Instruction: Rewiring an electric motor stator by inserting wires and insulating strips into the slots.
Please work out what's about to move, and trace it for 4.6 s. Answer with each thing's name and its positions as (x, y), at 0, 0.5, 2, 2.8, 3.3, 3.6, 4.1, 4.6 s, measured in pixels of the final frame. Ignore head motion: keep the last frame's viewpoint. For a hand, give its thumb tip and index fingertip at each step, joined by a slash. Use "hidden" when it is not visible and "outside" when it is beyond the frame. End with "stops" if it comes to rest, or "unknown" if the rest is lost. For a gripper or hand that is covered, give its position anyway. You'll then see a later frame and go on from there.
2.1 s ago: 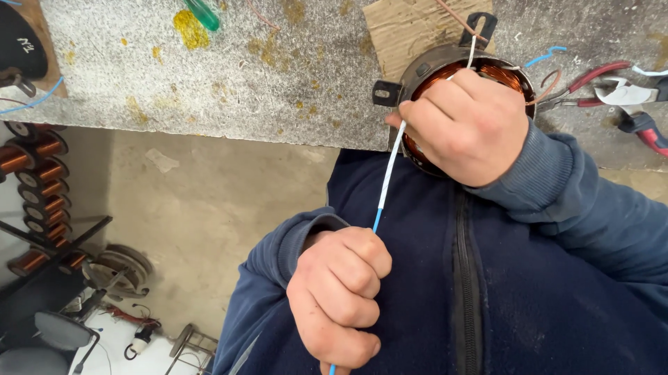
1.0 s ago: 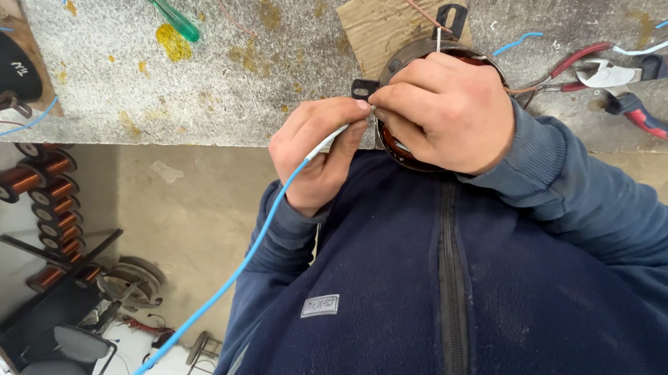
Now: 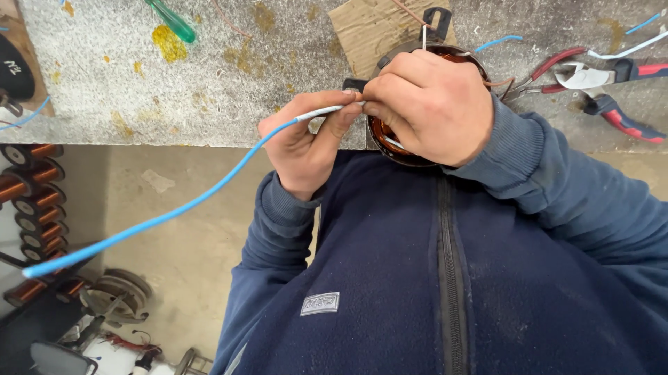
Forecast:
blue wire with white sleeve: (261, 142) (327, 84) (462, 107) (475, 108) (483, 110) (494, 103) (521, 74) (565, 64)
left hand: (356, 108)/(346, 95) (356, 91)/(351, 79) (387, 98)/(388, 79) (397, 103)/(391, 80) (400, 101)/(380, 95) (400, 99)/(376, 94) (392, 101)/(380, 86) (381, 91)/(377, 83)
right hand: (369, 109)/(372, 97) (388, 129)/(380, 84) (544, 161)/(503, 126) (603, 147)/(545, 122) (646, 150)/(569, 133) (655, 140)/(579, 123) outside outside

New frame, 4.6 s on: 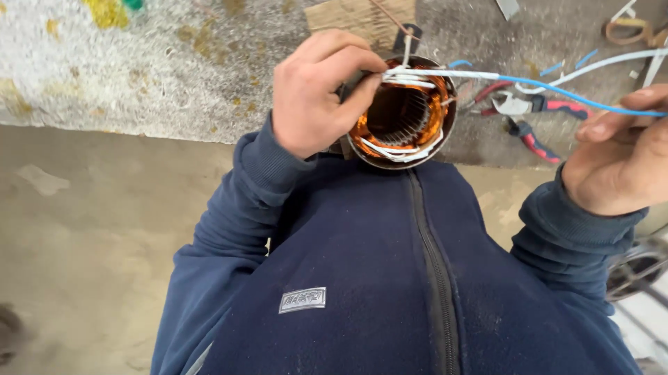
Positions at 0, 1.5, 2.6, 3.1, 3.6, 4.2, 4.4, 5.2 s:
blue wire with white sleeve: (527, 82) (461, 95) (470, 91) (425, 71) (444, 107) (470, 98) (486, 96) (464, 121)
left hand: (377, 76)/(377, 67) (393, 78)/(377, 79) (398, 91)/(422, 72) (362, 74)/(380, 51) (381, 107)/(418, 93) (391, 116)/(436, 96) (402, 124)/(445, 102) (392, 158)/(421, 139)
right hand: outside/(634, 117) (470, 104)/(472, 94) (529, 113)/(540, 96) (457, 109)/(461, 79) (487, 109)/(487, 86) (456, 102)/(456, 87) (485, 104)/(490, 97) (476, 107)/(471, 99)

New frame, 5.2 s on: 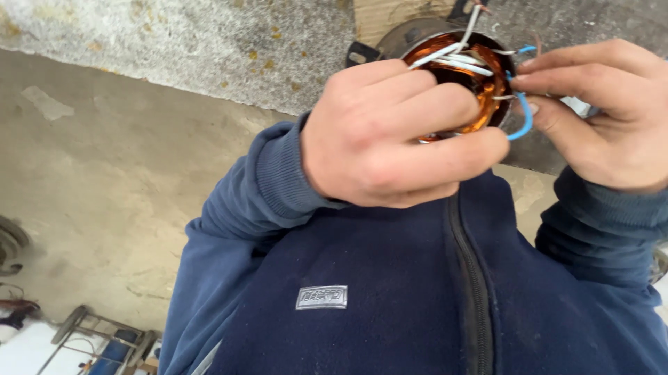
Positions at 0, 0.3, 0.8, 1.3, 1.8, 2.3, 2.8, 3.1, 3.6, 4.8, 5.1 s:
blue wire with white sleeve: (527, 117) (503, 89) (499, 85) (505, 92) (504, 100) (500, 98) (490, 99) (495, 91) (485, 86) (528, 87) (504, 89)
left hand: (435, 157)/(480, 144) (446, 134)/(492, 115) (466, 96)/(500, 81) (475, 93)/(499, 78) (483, 73)/(505, 66) (473, 87)/(502, 72) (467, 92)/(492, 77) (489, 71)/(496, 57) (482, 66)/(516, 23) (447, 70)/(458, 58) (443, 58)/(452, 49)
right hand: (538, 95)/(536, 84) (545, 73)/(538, 61) (504, 98)/(501, 85) (513, 107)/(520, 97) (497, 137)/(503, 124) (494, 137)/(497, 125) (478, 118)/(487, 104) (494, 108)/(503, 87) (489, 121)/(491, 91) (525, 103)/(519, 77) (510, 105)/(506, 86)

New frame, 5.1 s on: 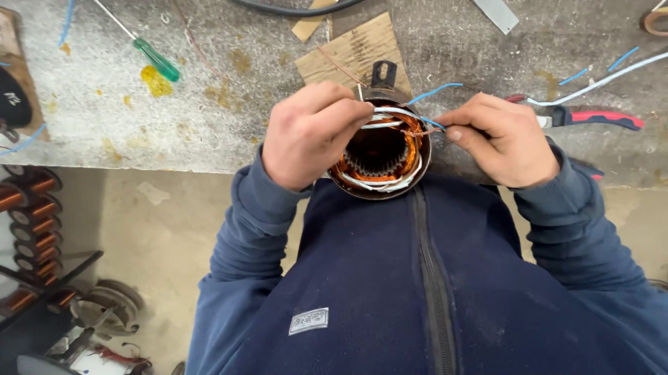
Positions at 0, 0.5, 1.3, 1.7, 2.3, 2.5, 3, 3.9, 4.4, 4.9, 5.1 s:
blue wire with white sleeve: (431, 122) (435, 126) (437, 123) (444, 128) (436, 125) (437, 129) (431, 127) (427, 125) (423, 121) (429, 122) (447, 121)
left hand: (365, 114)/(365, 108) (342, 129)/(343, 114) (350, 139)/(355, 113) (357, 135)/(373, 114) (362, 140)/(375, 121) (358, 130)/(350, 121) (369, 118)/(350, 127) (369, 116)/(347, 124) (359, 119)/(341, 106) (352, 120)/(351, 109) (337, 122)/(342, 110)
right hand: (454, 131)/(445, 117) (461, 132)/(455, 123) (453, 128)/(448, 116) (453, 130)/(442, 115) (446, 123)/(437, 115) (448, 124)/(446, 115) (448, 125)/(446, 114) (445, 116)/(440, 111) (441, 119)/(436, 113) (436, 124)/(438, 116) (457, 111)/(455, 104)

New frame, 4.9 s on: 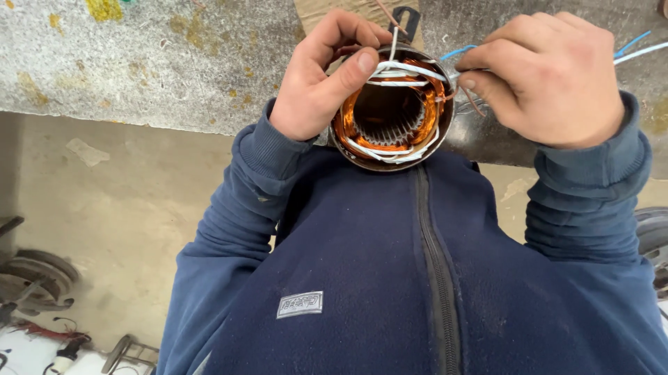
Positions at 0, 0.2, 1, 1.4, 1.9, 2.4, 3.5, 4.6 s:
motor stator with copper windings: (392, 107) (399, 110) (418, 128) (411, 129) (411, 142) (431, 125) (385, 99) (372, 86)
blue wire with white sleeve: (455, 76) (477, 77) hidden hidden hidden hidden (463, 78) (463, 78)
brown wire with white sleeve: (386, 12) (386, 12) (354, 99) (344, 115) (352, 66) outside outside outside
left hand: (372, 62)/(369, 48) (353, 62)/(357, 48) (331, 101)/(335, 87) (325, 114)/(323, 103) (350, 101)/(324, 40) (374, 123)/(374, 101) (341, 93)/(343, 66) (336, 89)/(316, 55)
right hand: (465, 78)/(472, 69) (496, 64)/(497, 54) (411, 105)/(414, 86) (404, 108)/(399, 99) (435, 119)/(431, 113) (450, 77)/(449, 69) (460, 116)/(459, 100) (429, 164)/(428, 156)

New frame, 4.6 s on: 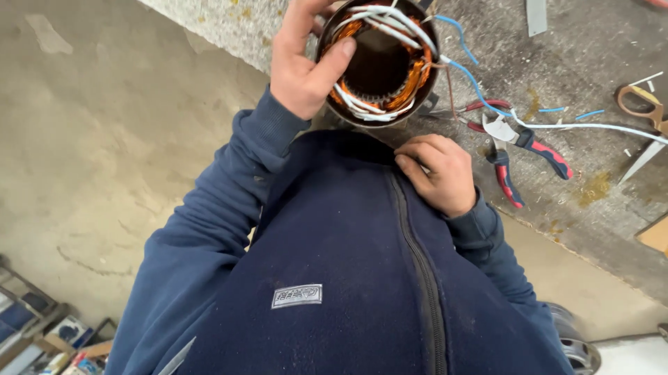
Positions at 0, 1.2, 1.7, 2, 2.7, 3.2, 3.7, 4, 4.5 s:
motor stator with copper windings: (378, 63) (375, 92) (373, 101) (377, 104) (382, 97) (383, 95) (379, 94) (376, 93) (375, 89)
blue wire with white sleeve: (470, 78) (462, 86) (510, 93) (537, 105) stops
blue lead wire: (459, 34) (459, 34) (459, 34) (459, 34) (478, 101) (491, 119) (519, 93) (520, 76) (524, 79)
left hand: (345, 46)/outside (358, 74)/(390, 46) (351, 79)/(380, 63) (355, 85)/(386, 65) (412, 61)/(419, 54) (408, 58)/(419, 50) (396, 58)/(422, 58) (404, 60)/(422, 58) (406, 51)/(427, 51)
right hand: (399, 161)/(401, 154) (431, 102)/(450, 82) (450, 104)/(457, 83) (454, 85)/(463, 62) (469, 126)/(484, 119) (471, 133)/(501, 131) (519, 109)/(517, 112) (553, 76)/(527, 83) (502, 76)/(514, 62)

